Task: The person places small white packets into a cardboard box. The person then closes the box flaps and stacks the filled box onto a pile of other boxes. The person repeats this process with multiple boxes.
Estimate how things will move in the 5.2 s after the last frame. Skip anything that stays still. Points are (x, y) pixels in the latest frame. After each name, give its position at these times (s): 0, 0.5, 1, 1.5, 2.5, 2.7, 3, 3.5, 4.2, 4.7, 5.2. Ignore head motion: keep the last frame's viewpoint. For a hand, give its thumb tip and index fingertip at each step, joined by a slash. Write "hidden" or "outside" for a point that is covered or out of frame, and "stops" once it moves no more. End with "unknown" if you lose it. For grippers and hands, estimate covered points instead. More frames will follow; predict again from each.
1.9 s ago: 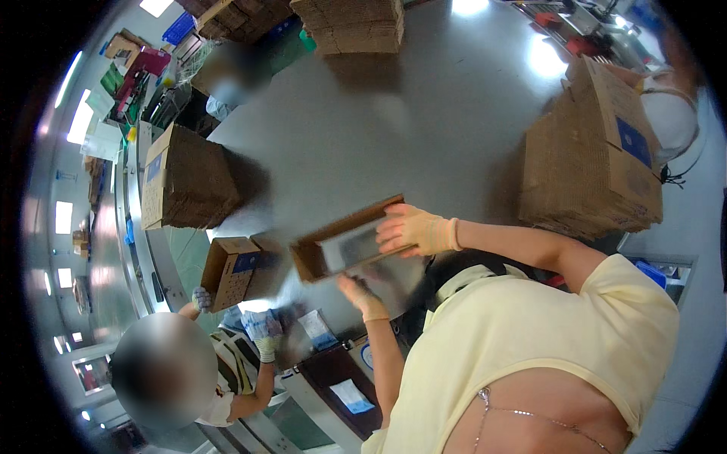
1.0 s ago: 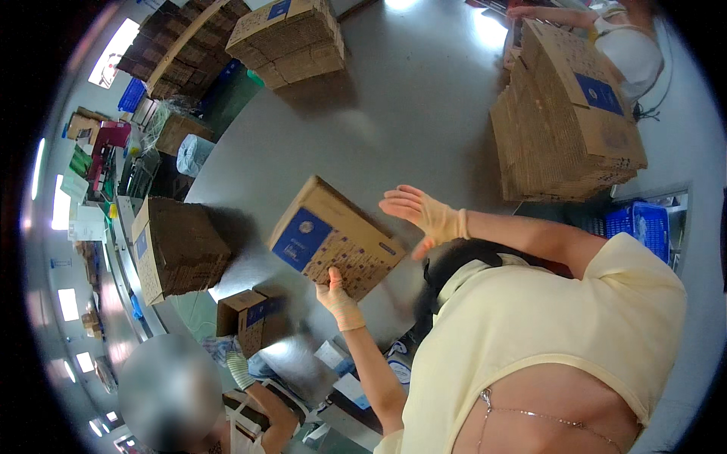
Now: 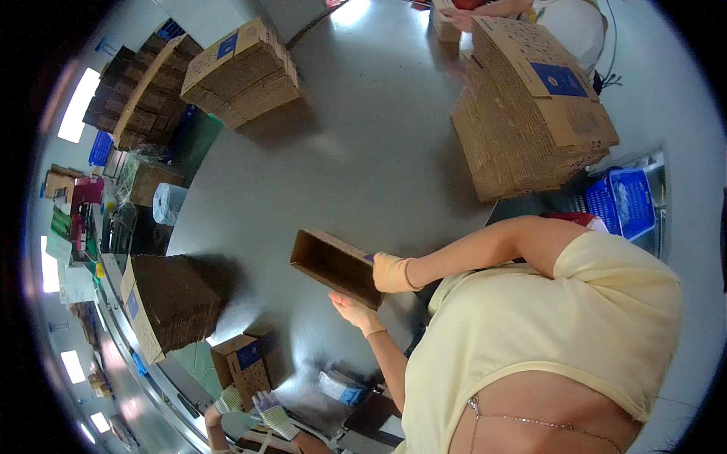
left hand: (340, 288)/(340, 285) (334, 291)/(327, 293) (351, 286)/(334, 279) (393, 360)/(384, 359) (405, 358)/(398, 357) (402, 358)/(399, 359) (404, 358)/(398, 358) (402, 358)/(399, 360) (404, 359)/(400, 360) (405, 356)/(398, 356) (437, 436)/(429, 438)
right hand: (400, 278)/(397, 276) (380, 283)/(378, 279) (389, 272)/(387, 269) (395, 268)/(390, 269) (392, 267)/(389, 268) (393, 266)/(389, 267) (393, 267)/(390, 268) (393, 267)/(391, 268) stops

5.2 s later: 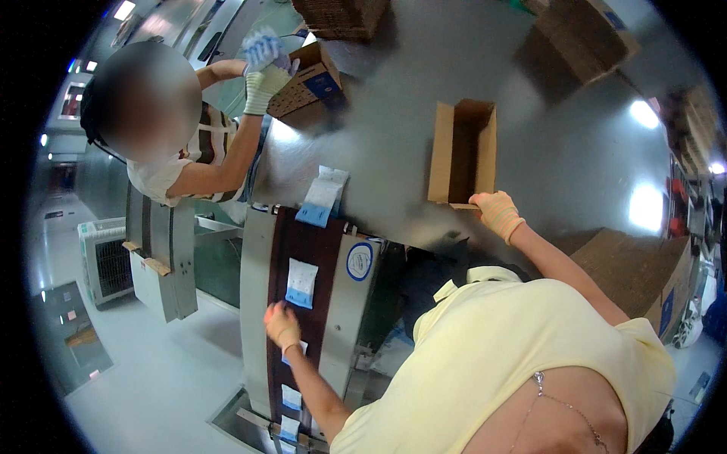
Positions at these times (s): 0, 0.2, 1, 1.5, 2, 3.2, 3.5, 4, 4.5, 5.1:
small brown cardboard box with blue label: (463, 154) (463, 155) (453, 154) (452, 153) (445, 144) (450, 158) (450, 158) (450, 158) (455, 157) (451, 148)
bunch of white and blue packets: (326, 192) (326, 192) (347, 177) (400, 137) (458, 171) (459, 192) (460, 193) (461, 193) (467, 194) (452, 195)
bunch of white and blue packets: hidden hidden hidden hidden (334, 192) (334, 192) (334, 192) (339, 184) (409, 159) (469, 156)
left hand: (291, 315)/(285, 307) (296, 348)/(278, 337) (351, 187)/(343, 174) (390, 151)/(375, 127) (446, 186)/(439, 156) (303, 282)/(295, 272) (296, 311)/(286, 305) (345, 190)/(333, 184) (394, 162)/(379, 148) (457, 179)/(457, 136)
right hand: (477, 211)/(474, 206) (475, 212)/(472, 207) (475, 218)/(471, 211) (468, 215)/(466, 208) (453, 209)/(455, 206) (474, 213)/(467, 187) (473, 216)/(466, 188) (471, 213)/(466, 190) (465, 215)/(463, 192) (460, 212)/(459, 198)

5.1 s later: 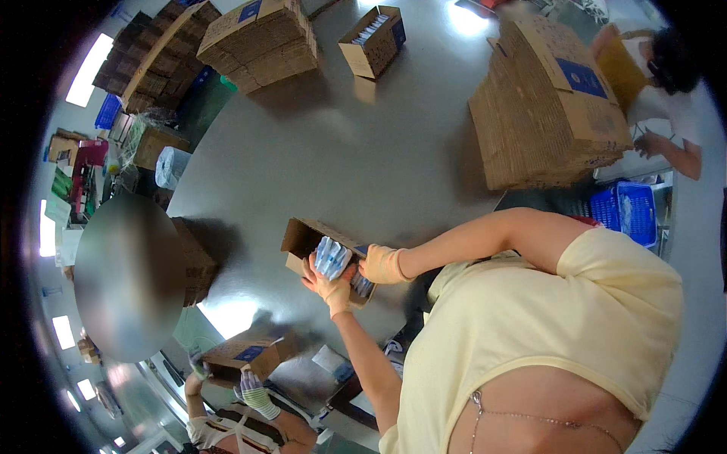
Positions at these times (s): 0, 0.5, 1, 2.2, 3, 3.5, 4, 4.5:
small brown cardboard box with blue label: (324, 260) (326, 252) (339, 242) (338, 252) (324, 263) (361, 232) outside outside
small brown cardboard box with blue label: (570, 79) (570, 79) (570, 79) (570, 79) (570, 79) (570, 79) (570, 79) (555, 77)
bunch of white and blue packets: (332, 258) (349, 255) (335, 263) (335, 263) (335, 263) (335, 263) hidden hidden
bunch of white and blue packets: (332, 362) (332, 362) (332, 362) hidden (307, 248) (360, 209) hidden hidden
left hand: (353, 266)/(314, 252) (357, 271)/(335, 250) (378, 372)/(363, 376) (346, 305)/(328, 303) (320, 259)/(288, 247) (343, 242)/(319, 234) (354, 254)/(347, 247) (509, 108)/(497, 82)
right hand: (383, 274)/(371, 268) (380, 269)/(373, 265) (384, 259)/(370, 258) (386, 262)/(374, 259) (379, 271)/(367, 267) (397, 276)/(399, 271) (409, 88)/(417, 70) (591, 99)/(606, 108)

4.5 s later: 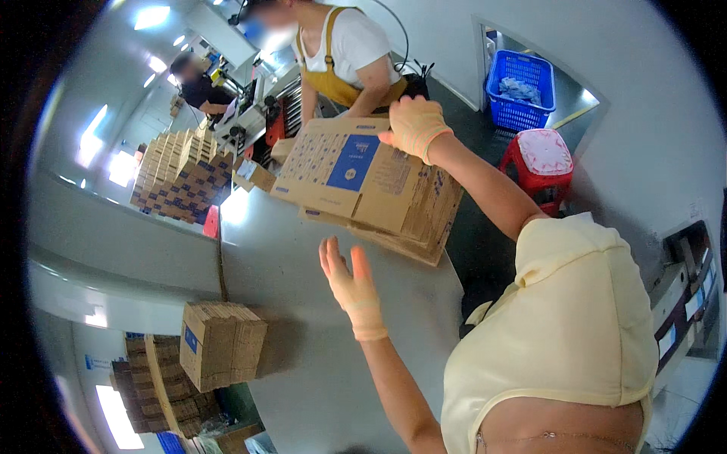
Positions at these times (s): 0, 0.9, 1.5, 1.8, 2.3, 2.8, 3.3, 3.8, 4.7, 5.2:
small brown cardboard box with blue label: (350, 168) (342, 398) (424, 402) (412, 399) (415, 401) (406, 378) (404, 394) (412, 406) (406, 398) (403, 388)
left hand: (357, 252)/(333, 242) (363, 429)/(355, 405) (433, 426)/(434, 428) (414, 419)/(422, 421) (432, 398)/(415, 405) (420, 401)/(417, 387) (417, 396)/(419, 385) (421, 415)/(417, 412) (500, 403)/(500, 406) (509, 396)/(508, 401)
right hand: (381, 141)/(395, 123) (365, 404)/(344, 386) (446, 371)/(433, 381) (419, 375)/(408, 384) (413, 375)/(406, 382) (438, 351)/(432, 359) (428, 361)/(420, 374) (435, 371)/(429, 378) (431, 359)/(429, 358) (439, 357)/(432, 358)

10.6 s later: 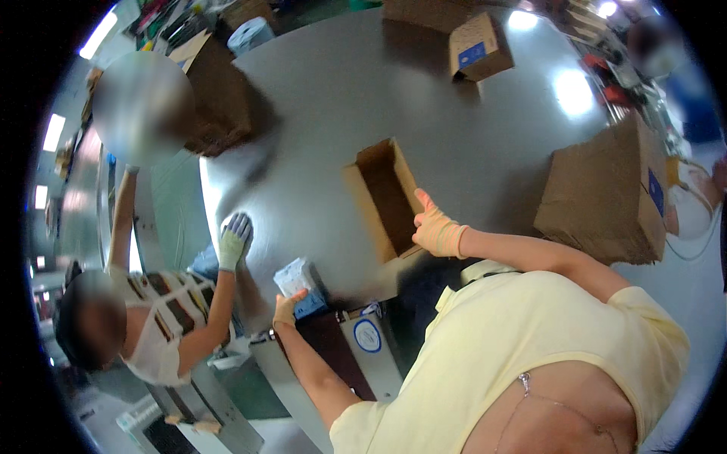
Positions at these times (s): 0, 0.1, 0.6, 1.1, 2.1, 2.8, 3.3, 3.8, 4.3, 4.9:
small brown cardboard box with blue label: (387, 201) (391, 200) (385, 196) (372, 191) (380, 191) (376, 198) (376, 207) (378, 205) (382, 204) (376, 199)
bunch of white and blue packets: (300, 286) (306, 275) (323, 225) (383, 204) (398, 214) (402, 227) (403, 233) (401, 239) stops
bunch of white and blue packets: hidden hidden hidden (313, 286) (313, 286) (313, 286) (300, 286) (321, 255) (363, 198) (401, 206)
left hand: (303, 287)/(299, 286) (316, 280)/(306, 273) (337, 232)/(308, 221) (401, 218)/(369, 202) (398, 243)/(389, 207) (393, 239)/(392, 221) (296, 294)/(293, 292) (366, 240)/(357, 228) (365, 210)/(348, 191) (390, 223)/(382, 197)
right hand: (433, 240)/(434, 237) (436, 239)/(436, 237) (437, 234)/(428, 228) (409, 234)/(394, 223) (422, 235)/(422, 235) (414, 232)/(405, 224) (416, 233)/(405, 223) (413, 235)/(407, 227) stops

